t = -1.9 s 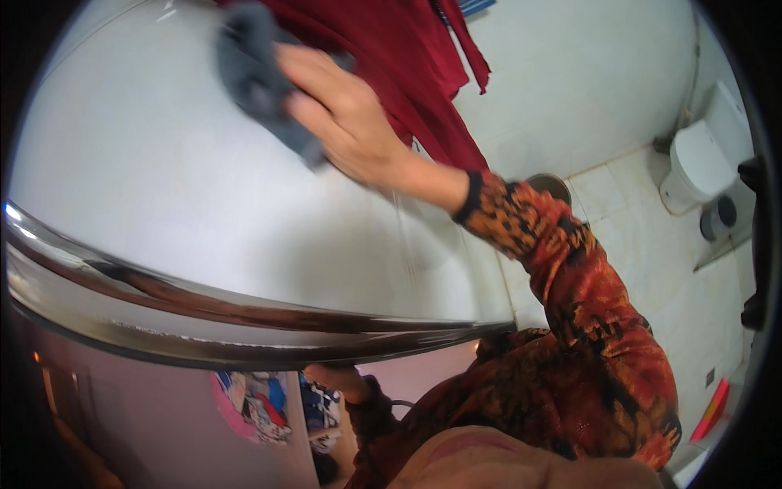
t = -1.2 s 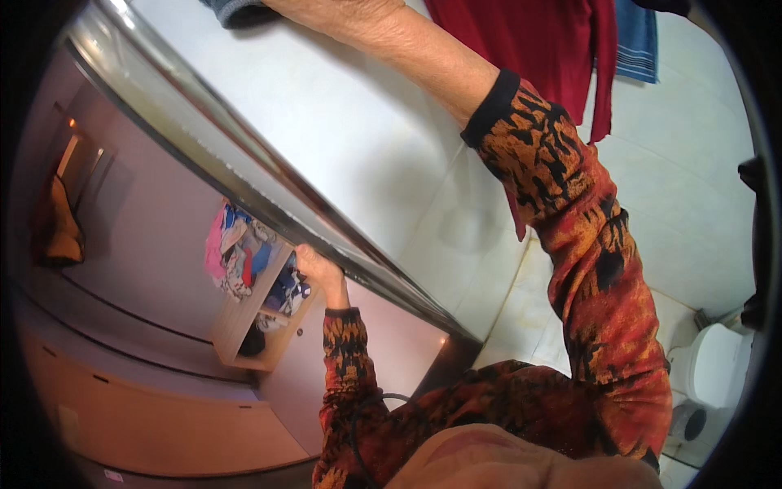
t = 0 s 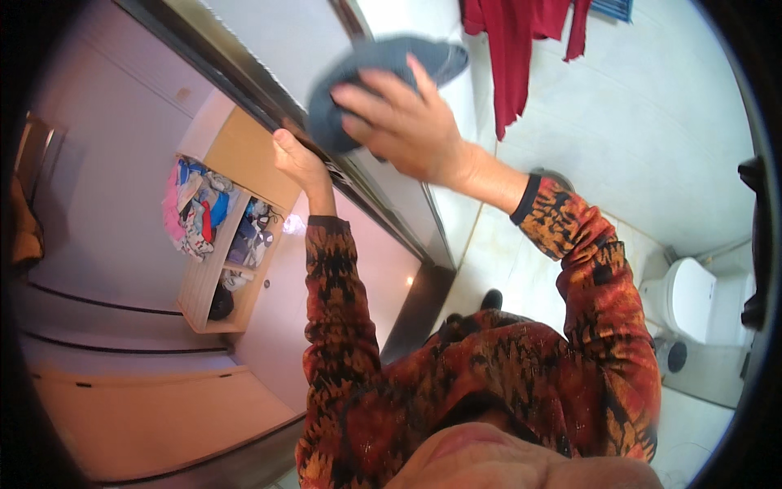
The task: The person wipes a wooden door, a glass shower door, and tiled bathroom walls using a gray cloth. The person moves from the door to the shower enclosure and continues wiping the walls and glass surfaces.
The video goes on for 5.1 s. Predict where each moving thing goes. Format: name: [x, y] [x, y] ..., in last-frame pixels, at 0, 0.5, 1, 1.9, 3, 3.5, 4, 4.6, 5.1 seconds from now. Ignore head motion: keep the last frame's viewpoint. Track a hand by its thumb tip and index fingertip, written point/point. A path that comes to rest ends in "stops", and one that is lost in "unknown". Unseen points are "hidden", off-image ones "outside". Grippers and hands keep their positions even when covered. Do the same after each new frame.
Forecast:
gray cloth: [373, 79] [426, 105] [460, 88] [467, 239] [436, 212] [402, 155] [403, 108] [440, 228] [405, 144]
left hand: [275, 132]/[295, 125] [270, 133]/[280, 120] [261, 136]/[286, 131] [461, 269]/[448, 256] [421, 218]/[408, 210] [371, 159]/[357, 151] [355, 135]/[335, 126] [432, 230]/[421, 230] [386, 148]/[367, 151]
right hand: [370, 132]/[362, 121] [422, 140]/[424, 104] [451, 99]/[458, 87] [478, 231]/[462, 226] [457, 200]/[452, 186] [443, 150]/[428, 131] [456, 98]/[448, 69] [454, 226]/[448, 212] [432, 149]/[436, 124]

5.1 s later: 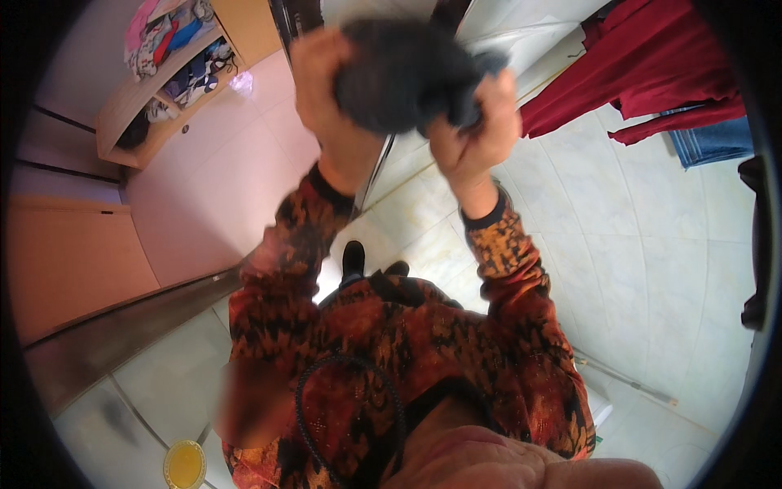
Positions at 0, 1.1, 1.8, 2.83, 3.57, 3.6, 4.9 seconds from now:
gray cloth: [406, 76] [436, 156] [489, 109] [349, 166] [320, 144] [323, 149] [435, 76]
left hand: [380, 64]/[356, 54] [425, 181]/[425, 182] [472, 136]/[472, 132] [361, 163]/[352, 149] [323, 133]/[323, 130] [330, 141]/[330, 137] [422, 162]/[414, 145]
right hand: [430, 102]/[459, 82] [454, 134]/[461, 121] [501, 93]/[516, 78] [360, 197]/[360, 160] [331, 171]/[339, 135] [333, 175]/[341, 139] [416, 111]/[450, 72]

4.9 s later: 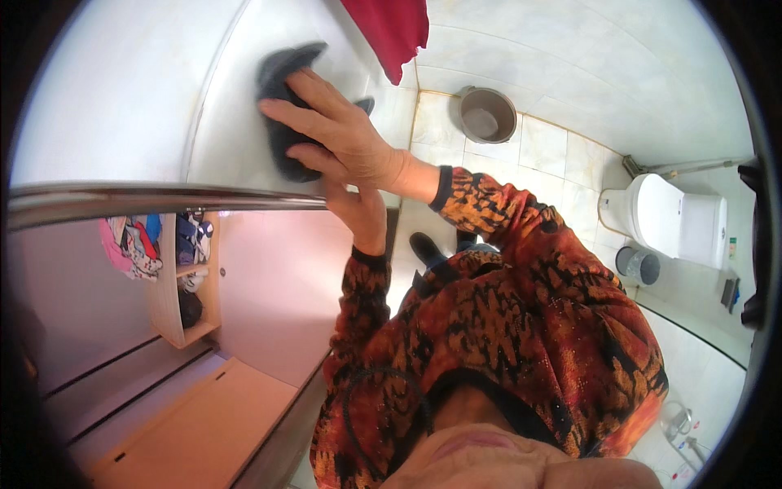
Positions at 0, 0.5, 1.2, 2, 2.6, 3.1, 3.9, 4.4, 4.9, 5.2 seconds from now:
gray cloth: [288, 108] [345, 96] [420, 138] [368, 33] [419, 40] [451, 47] [560, 21] outside outside outside
left hand: [360, 165]/[344, 157] [362, 153]/[358, 151] [429, 164]/[424, 160] [406, 74]/[395, 74] [395, 15]/[393, 14] [442, 49]/[439, 49] [551, 8]/[548, 7] outside outside outside
right hand: [301, 150]/[276, 108] [347, 103]/[345, 65] [423, 120]/[420, 102] [363, 47]/[352, 14] outside [454, 34]/[455, 19] [564, 23]/[562, 11] outside unknown

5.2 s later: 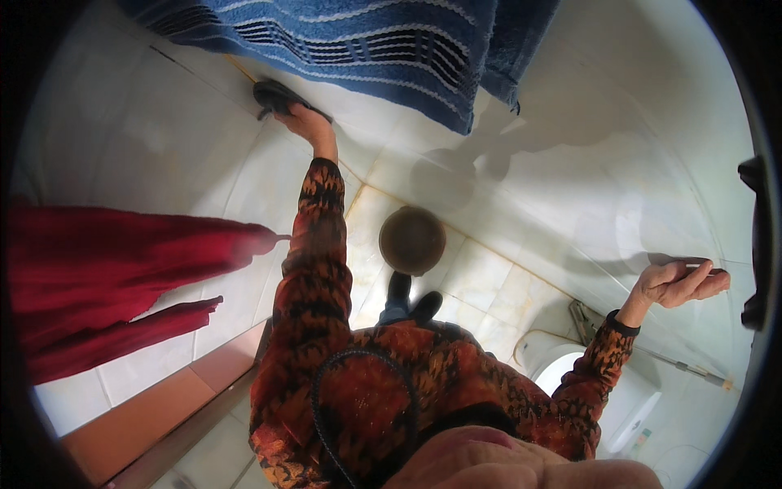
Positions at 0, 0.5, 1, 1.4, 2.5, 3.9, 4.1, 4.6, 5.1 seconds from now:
gray cloth: [281, 99] [514, 152] hidden [638, 113] hidden [428, 150] [528, 164] [726, 252] [719, 114]
left hand: [288, 97]/[272, 98] [534, 177]/[510, 128] unknown
right hand: [688, 265]/[712, 256] [678, 258]/[704, 250] [690, 273]/[697, 250] [688, 270]/[692, 249] [686, 269]/[693, 247] [695, 281]/[707, 266] [689, 272]/[701, 257] [675, 295]/[711, 290] unknown

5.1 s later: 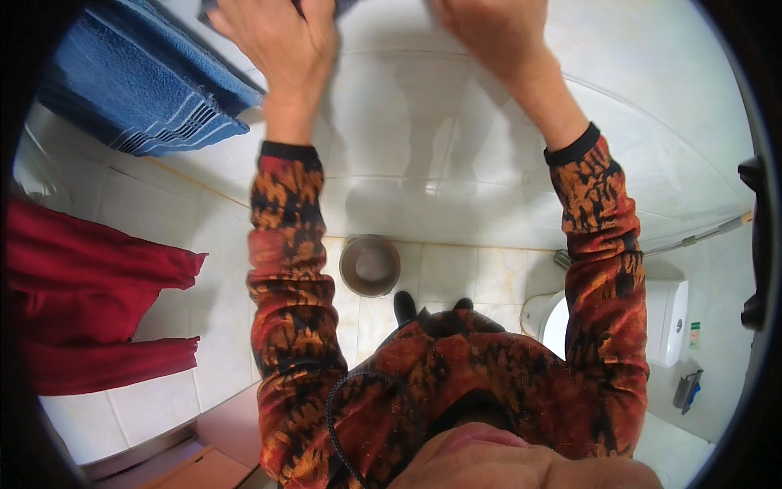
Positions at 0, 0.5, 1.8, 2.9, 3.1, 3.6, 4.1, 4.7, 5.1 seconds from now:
gray cloth: [299, 6] [388, 108] outside [459, 118] [466, 134] [550, 114] [539, 140] [520, 181] [504, 58]
left hand: outside [374, 120]/[364, 88] [313, 52]/[274, 18] [427, 129]/[430, 110] [429, 128]/[435, 110] [490, 111]/[502, 93] [482, 124]/[477, 105] [503, 186]/[514, 169] [421, 43]/[416, 16]
right hand: outside [423, 129]/[399, 106] outside [471, 123]/[457, 97] [504, 143]/[493, 126] [588, 112]/[592, 100] [572, 164]/[581, 145] [537, 194]/[540, 178] [540, 103]/[551, 68]

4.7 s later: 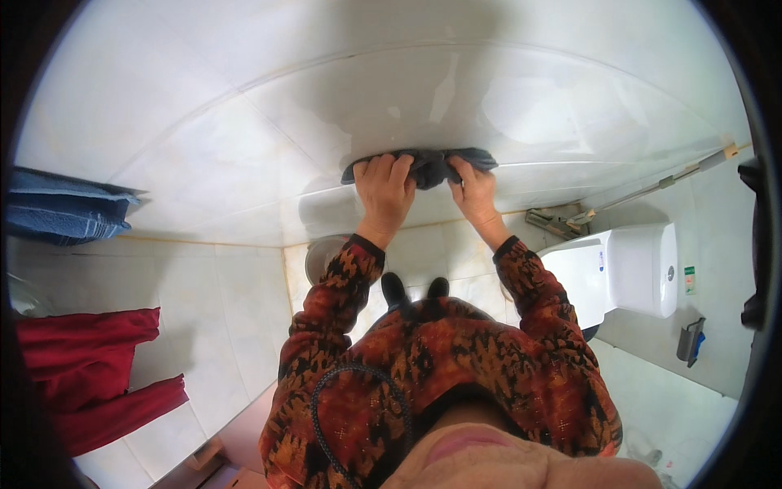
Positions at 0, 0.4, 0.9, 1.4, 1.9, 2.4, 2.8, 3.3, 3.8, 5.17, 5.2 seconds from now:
gray cloth: [424, 166] [292, 66] [331, 188] [190, 171] [290, 204] [321, 133] [381, 182] [430, 124] [463, 104] [498, 157] [496, 161]
left hand: [404, 177]/[408, 157] [218, 92]/[189, 79] [310, 196]/[295, 181] [159, 185]/[139, 185] [261, 209]/[248, 204] [295, 148]/[263, 134] [362, 190]/[349, 174] [395, 144]/[382, 118] [421, 123]/[404, 96] [474, 167]/[473, 148] [472, 171]/[471, 153]
right hand: [452, 174]/[449, 156] [364, 92]/[352, 46] [348, 190]/[333, 178] [224, 193]/[197, 173] [317, 211]/[304, 202] [349, 157]/[335, 128] [399, 189]/[391, 173] [430, 144]/[440, 118] [474, 124]/[494, 95] [509, 166]/[509, 145] [507, 170]/[506, 149]

